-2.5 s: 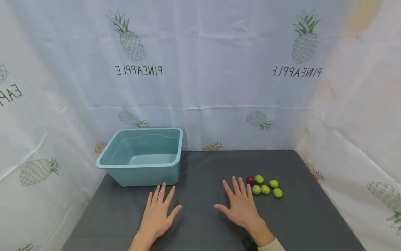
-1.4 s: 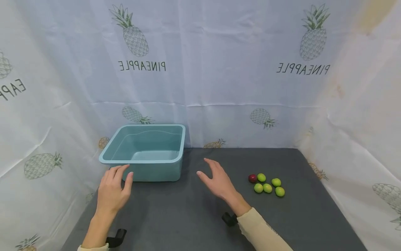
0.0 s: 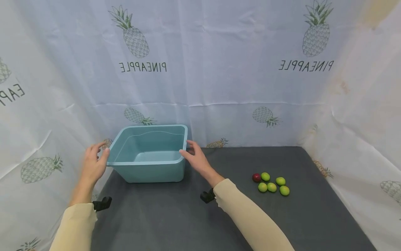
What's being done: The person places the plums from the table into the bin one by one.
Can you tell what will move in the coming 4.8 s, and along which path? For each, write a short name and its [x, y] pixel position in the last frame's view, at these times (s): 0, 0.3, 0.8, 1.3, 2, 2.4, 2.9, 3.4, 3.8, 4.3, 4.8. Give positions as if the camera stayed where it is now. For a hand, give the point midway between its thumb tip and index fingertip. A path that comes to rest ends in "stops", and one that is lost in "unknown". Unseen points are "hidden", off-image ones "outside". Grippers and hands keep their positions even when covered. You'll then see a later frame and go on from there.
light blue plastic bin: [150, 153] [151, 154] [151, 154] [151, 155] [158, 158] [163, 159] [168, 161] [175, 162] [180, 163] [185, 163] [190, 163]
left hand: [102, 146] [107, 148] [109, 154] [109, 154] [115, 157] [121, 159] [128, 161] [134, 162] [140, 162] [146, 163] [151, 164]
right hand: [183, 146] [179, 149] [178, 150] [180, 152] [188, 154] [194, 156] [202, 158] [210, 160] [216, 161] [222, 161] [228, 162]

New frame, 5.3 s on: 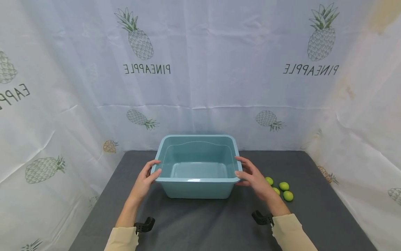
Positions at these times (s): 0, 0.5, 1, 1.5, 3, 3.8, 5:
light blue plastic bin: [197, 167] [202, 167] [206, 169] [209, 171] stops
left hand: [158, 167] [164, 169] [168, 170] [172, 168] stops
right hand: [237, 165] [242, 167] [248, 169] [252, 171] [286, 188] [291, 196] [290, 197]

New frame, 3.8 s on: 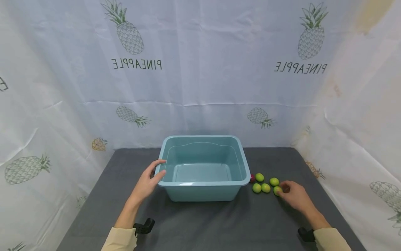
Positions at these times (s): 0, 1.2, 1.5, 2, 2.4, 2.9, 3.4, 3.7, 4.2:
green plum: [278, 191] [276, 191] [275, 192] [274, 195] [267, 193] [261, 183] [255, 167] [248, 160] [232, 150]
right hand: [281, 192] [279, 193] [278, 193] [274, 196] [267, 193] [261, 183] [254, 167] [248, 159] [231, 149]

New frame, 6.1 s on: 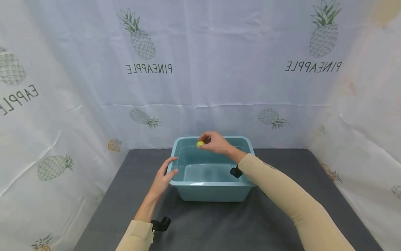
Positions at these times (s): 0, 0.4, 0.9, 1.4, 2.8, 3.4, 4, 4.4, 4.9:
green plum: [200, 145] [197, 148] [195, 152] [200, 170] stops
right hand: [198, 146] [194, 149] [193, 153] [197, 143] [248, 156] [267, 167] [277, 174] [280, 182] [279, 189]

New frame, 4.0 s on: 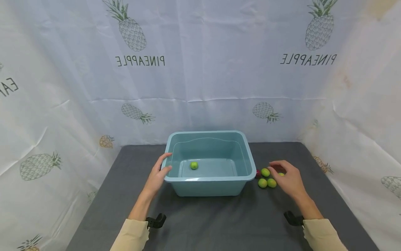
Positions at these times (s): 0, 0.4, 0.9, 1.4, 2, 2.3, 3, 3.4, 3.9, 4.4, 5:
green plum: [271, 183] [271, 183] [272, 183] [271, 183] [272, 179] [273, 174] [268, 166] [265, 160] [253, 152] [234, 142] [216, 133]
right hand: [272, 169] [275, 176] [273, 183] [273, 184] [273, 179] [274, 174] [269, 166] [265, 159] [252, 152] [233, 141] [215, 133]

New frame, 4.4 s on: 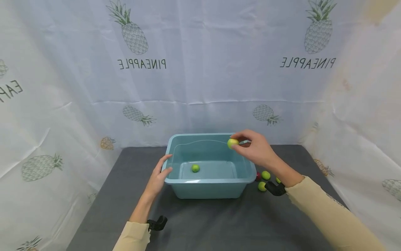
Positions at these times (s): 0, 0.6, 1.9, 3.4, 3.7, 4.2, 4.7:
green plum: [233, 144] [216, 135] [199, 148] [235, 176] stops
right hand: [232, 143] [215, 135] [197, 148] [205, 135] [215, 132] [238, 136] [256, 151]

